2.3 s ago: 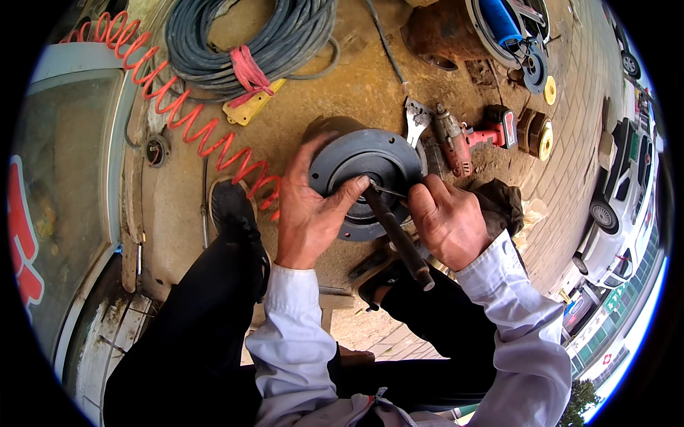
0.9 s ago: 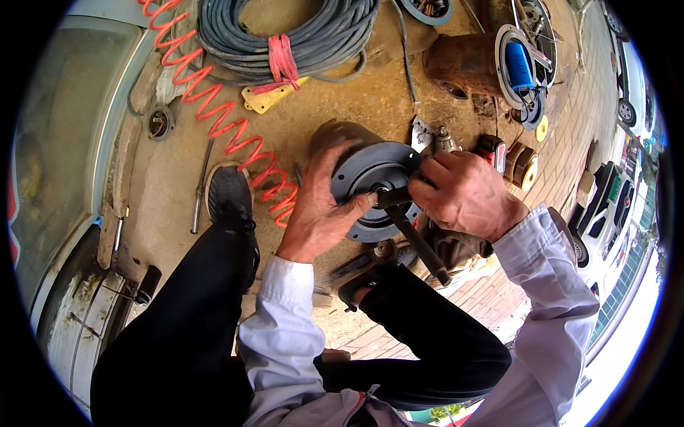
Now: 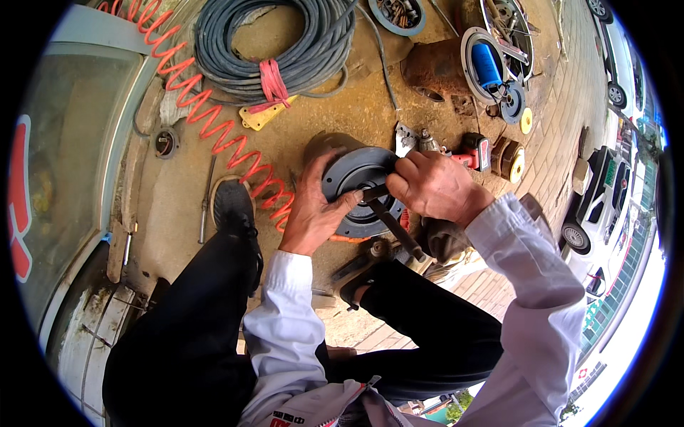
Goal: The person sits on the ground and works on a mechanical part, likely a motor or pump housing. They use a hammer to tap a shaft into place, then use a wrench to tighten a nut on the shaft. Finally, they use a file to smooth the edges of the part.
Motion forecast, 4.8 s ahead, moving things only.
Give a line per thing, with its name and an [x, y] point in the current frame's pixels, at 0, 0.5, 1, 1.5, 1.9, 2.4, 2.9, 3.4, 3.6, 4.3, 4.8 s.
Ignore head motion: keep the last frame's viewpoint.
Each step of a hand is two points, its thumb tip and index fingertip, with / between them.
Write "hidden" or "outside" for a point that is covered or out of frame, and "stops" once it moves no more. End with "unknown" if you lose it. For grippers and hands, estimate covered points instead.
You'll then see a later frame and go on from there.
flat dark metal blade: [377, 192] [411, 224] [391, 222] [384, 218] [385, 217] [388, 218] [412, 236] [420, 251] [431, 237] [428, 230] [428, 230]
left hand: [358, 196]/[341, 151] [350, 208]/[325, 150] [346, 201]/[313, 145] [344, 200]/[326, 154] [350, 202]/[326, 156] [350, 201]/[325, 156] [349, 197]/[325, 153] [351, 189]/[332, 149] [352, 189]/[336, 150] [345, 180]/[335, 142] [358, 166]/[320, 46]
right hand: [405, 185]/[408, 182] [381, 232]/[381, 237] [349, 235]/[355, 244] [343, 237]/[351, 240] [345, 240]/[354, 241] [347, 242]/[356, 240] [373, 250]/[381, 240] [406, 244]/[407, 240] [423, 226]/[420, 224] [302, 281]/[301, 279] [304, 262]/[300, 255]

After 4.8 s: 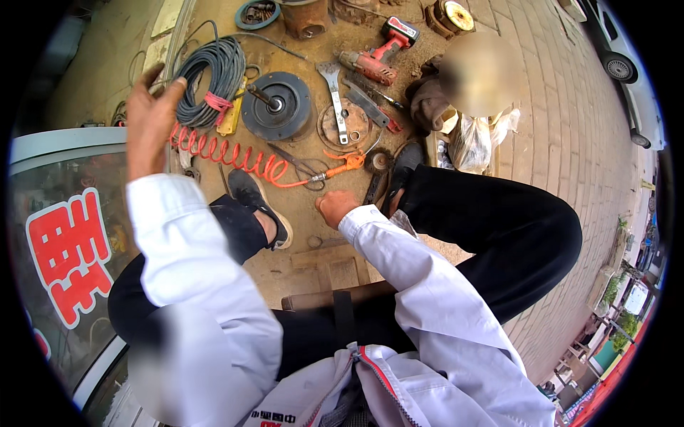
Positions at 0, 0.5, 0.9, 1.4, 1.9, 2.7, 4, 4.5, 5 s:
long screwdriver with black handle: [385, 96] [385, 96] [385, 96] [410, 105] [432, 65] [381, 106] [331, 194] [317, 192] [327, 128]
dark brown rag: [430, 99] [430, 99] [430, 99] [452, 85] [426, 104] [351, 192] [278, 191] [261, 174] [291, 185]
left hand: [186, 82]/[167, 70] [283, 232]/[290, 173] [271, 172]/[279, 149] [290, 209]/[299, 157] [281, 229]/[288, 193] [396, 187]/[362, 98] [290, 144]/[299, 127] [261, 146]/[262, 137] [302, 111]/[312, 114]
right hand: [328, 210]/[325, 208] [386, 129]/[388, 126] [403, 123]/[407, 115] [415, 115]/[427, 112] [448, 83]/[455, 86] [370, 140]/[370, 150] [342, 207]/[350, 192] [363, 217]/[369, 201] [370, 148]/[368, 127]

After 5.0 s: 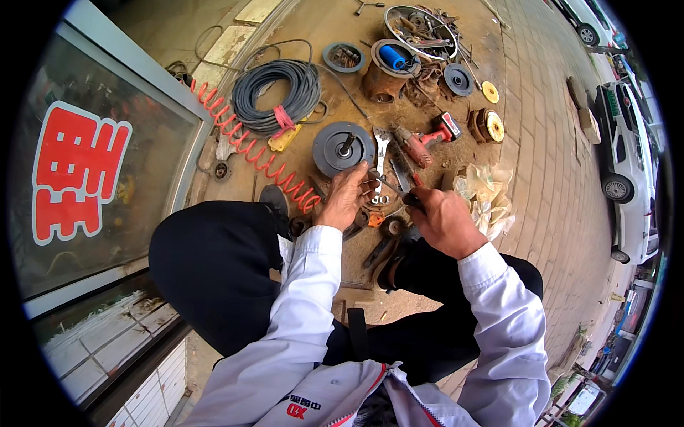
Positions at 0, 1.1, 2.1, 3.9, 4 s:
long screwdriver with black handle: [395, 190] [369, 175] [366, 177] [360, 170] [362, 170]
left hand: [363, 164]/[367, 170] [356, 162]/[362, 163] [351, 160]/[361, 162] [354, 143]/[346, 134] [354, 143]/[345, 133]
right hand: [415, 215]/[418, 200] [386, 197]/[389, 195] [378, 197]/[383, 195] stops

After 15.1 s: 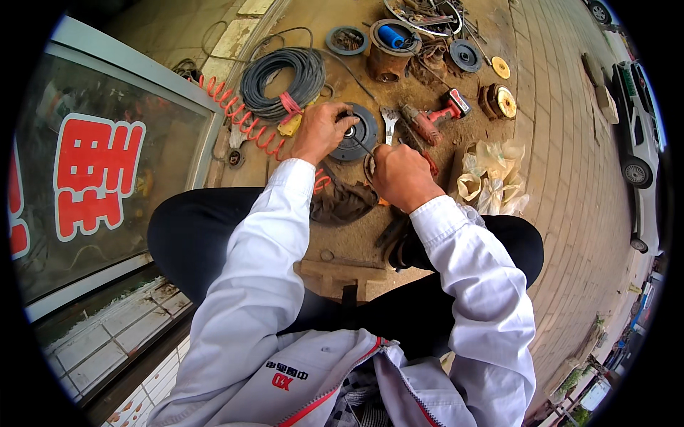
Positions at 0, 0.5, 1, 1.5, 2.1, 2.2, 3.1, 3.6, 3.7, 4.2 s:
long screwdriver with black handle: [364, 147] [362, 148] [366, 147] [365, 145] [367, 145] [369, 148] [366, 146] [365, 148] [365, 149] [378, 154]
right hand: [382, 170]/[386, 166] [378, 169]/[381, 165] [385, 166]/[387, 164] [381, 162]/[385, 163] [386, 166]/[388, 164] [387, 169]/[389, 164] [381, 165]/[384, 162] [379, 167]/[385, 161] [378, 168]/[383, 161] [396, 172]/[398, 168]

